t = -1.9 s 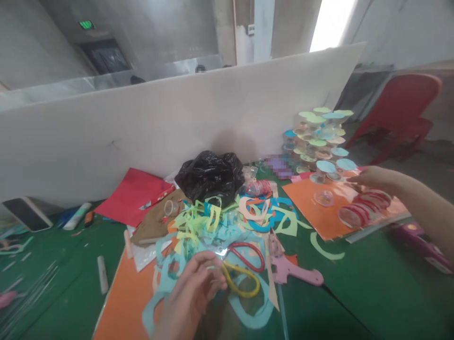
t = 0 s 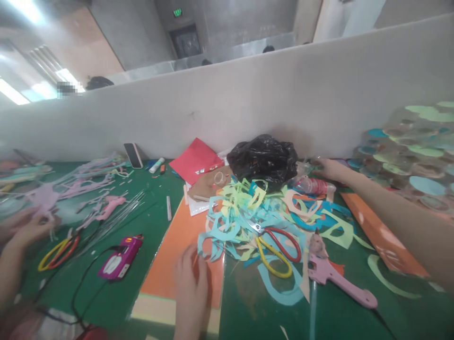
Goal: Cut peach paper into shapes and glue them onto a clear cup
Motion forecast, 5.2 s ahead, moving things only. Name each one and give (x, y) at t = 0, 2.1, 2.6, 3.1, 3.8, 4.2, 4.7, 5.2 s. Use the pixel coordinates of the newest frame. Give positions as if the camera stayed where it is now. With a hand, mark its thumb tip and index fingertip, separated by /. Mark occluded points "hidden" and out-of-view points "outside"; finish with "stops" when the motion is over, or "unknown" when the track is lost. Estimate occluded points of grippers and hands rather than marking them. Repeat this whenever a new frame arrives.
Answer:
pink hot glue gun: (335, 277) hidden (369, 300) (362, 268) (351, 274) stops
small clear cup: (314, 166) (285, 254) (283, 252) (287, 250) (341, 222) (341, 208) (325, 184) (315, 169)
left hand: (201, 256)/(199, 246) (290, 264)/(285, 243) (290, 261)/(282, 241) (290, 259)/(282, 239) (342, 228)/(338, 210) (334, 223)/(336, 211) (220, 273)/(220, 258) (185, 319)/(172, 305)

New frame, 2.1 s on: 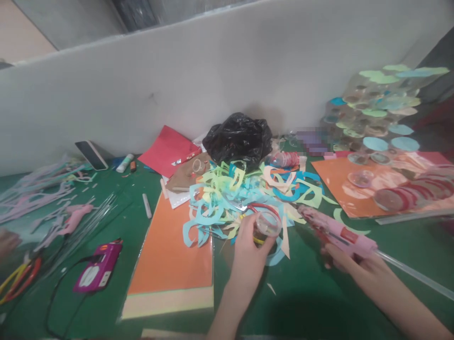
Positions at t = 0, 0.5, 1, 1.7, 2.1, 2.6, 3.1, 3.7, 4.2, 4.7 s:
pink hot glue gun: hidden (335, 247) (330, 223) (322, 229) stops
small clear cup: (267, 226) (265, 224) (269, 222) (311, 188) (311, 175) (297, 157) (289, 145) stops
left hand: (271, 234)/(265, 216) (270, 231)/(263, 215) (271, 229)/(263, 214) (312, 192)/(308, 177) (306, 189)/(307, 179) (207, 257)/(206, 244) (180, 307)/(165, 299) (173, 307)/(151, 301) (171, 305)/(152, 293) (159, 301)/(152, 294)

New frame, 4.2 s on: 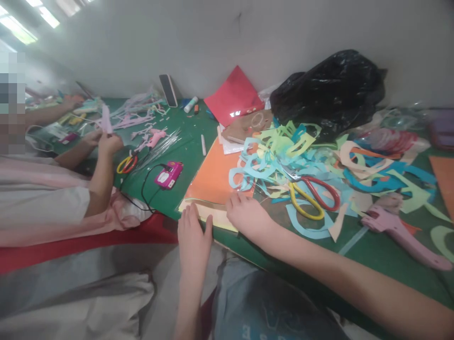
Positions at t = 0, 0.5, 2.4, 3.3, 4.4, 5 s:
peach paper sheet: hidden hidden (250, 212) (259, 197) (259, 219) (248, 201)
left hand: (209, 216)/(197, 203) (203, 208)/(198, 202) unknown
right hand: (237, 208)/(234, 206) (236, 207)/(234, 207) (292, 212)/(271, 206) (282, 228)/(263, 221) (296, 201)/(289, 196) (297, 241)/(270, 212)

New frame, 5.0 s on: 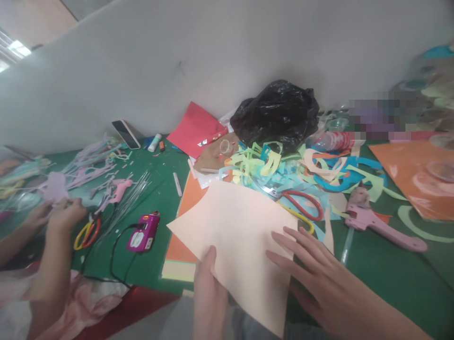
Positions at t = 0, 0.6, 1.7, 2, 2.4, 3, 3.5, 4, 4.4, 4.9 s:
peach paper sheet: (241, 244) (242, 245) (241, 223) (240, 216) (242, 218) (261, 178) (273, 176) (277, 183) (279, 190) (281, 186)
left hand: (216, 243)/(216, 231) (204, 246)/(209, 231) (216, 244)/(206, 229) (236, 236)/(213, 227) (234, 238)/(215, 225) (242, 192)/(228, 177) (255, 182)/(248, 172) (256, 184)/(257, 178) (259, 186)/(260, 179) (296, 218)/(292, 198)
right hand: (303, 276)/(267, 254) (299, 265)/(268, 258) (280, 231)/(277, 236) (273, 228)/(272, 220) (274, 224)/(271, 222) (287, 195)/(282, 197) (292, 194)/(290, 195) (297, 201)/(286, 194) (298, 200)/(291, 199) (303, 193)/(294, 191)

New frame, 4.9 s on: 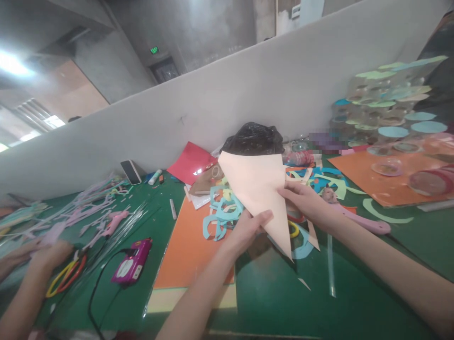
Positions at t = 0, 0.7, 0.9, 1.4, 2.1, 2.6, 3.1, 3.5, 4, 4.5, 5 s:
peach paper sheet: (259, 189) (261, 180) (263, 177) (264, 179) (271, 174) (271, 172) (271, 171) (273, 168) (274, 165) (272, 166) (272, 172)
left hand: (273, 211)/(273, 201) (272, 207)/(260, 202) (277, 210)/(268, 205) (275, 209)/(270, 205) (281, 212)/(278, 217) (282, 212)/(278, 216) (282, 212)/(277, 216) (283, 211)/(278, 222) (287, 215)/(283, 224) stops
right hand: (274, 189)/(272, 194) (277, 184)/(275, 186) (280, 183)/(280, 186) (279, 184)/(278, 186) (285, 176)/(285, 178) (284, 177)/(284, 179) (285, 177)/(283, 178) (288, 172)/(285, 175) (289, 170)/(288, 176) stops

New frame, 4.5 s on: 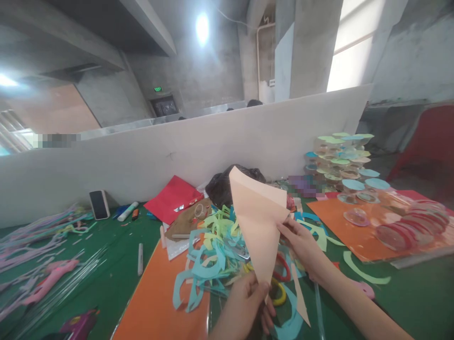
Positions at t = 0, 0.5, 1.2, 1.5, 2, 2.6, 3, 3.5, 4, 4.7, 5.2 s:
peach paper sheet: (259, 215) (259, 222) (256, 219) (252, 221) (248, 228) (248, 228) (248, 229) (245, 231) (264, 224) (240, 235) (238, 236)
left hand: (274, 277)/(270, 288) (274, 280)/(273, 291) (273, 281)/(273, 293) (271, 281)/(271, 293) (273, 274)/(268, 271) (273, 277)/(268, 282) (275, 277)/(269, 280) (258, 263)/(260, 264) (232, 245)/(237, 250) (231, 246)/(239, 243) (219, 241)/(222, 237)

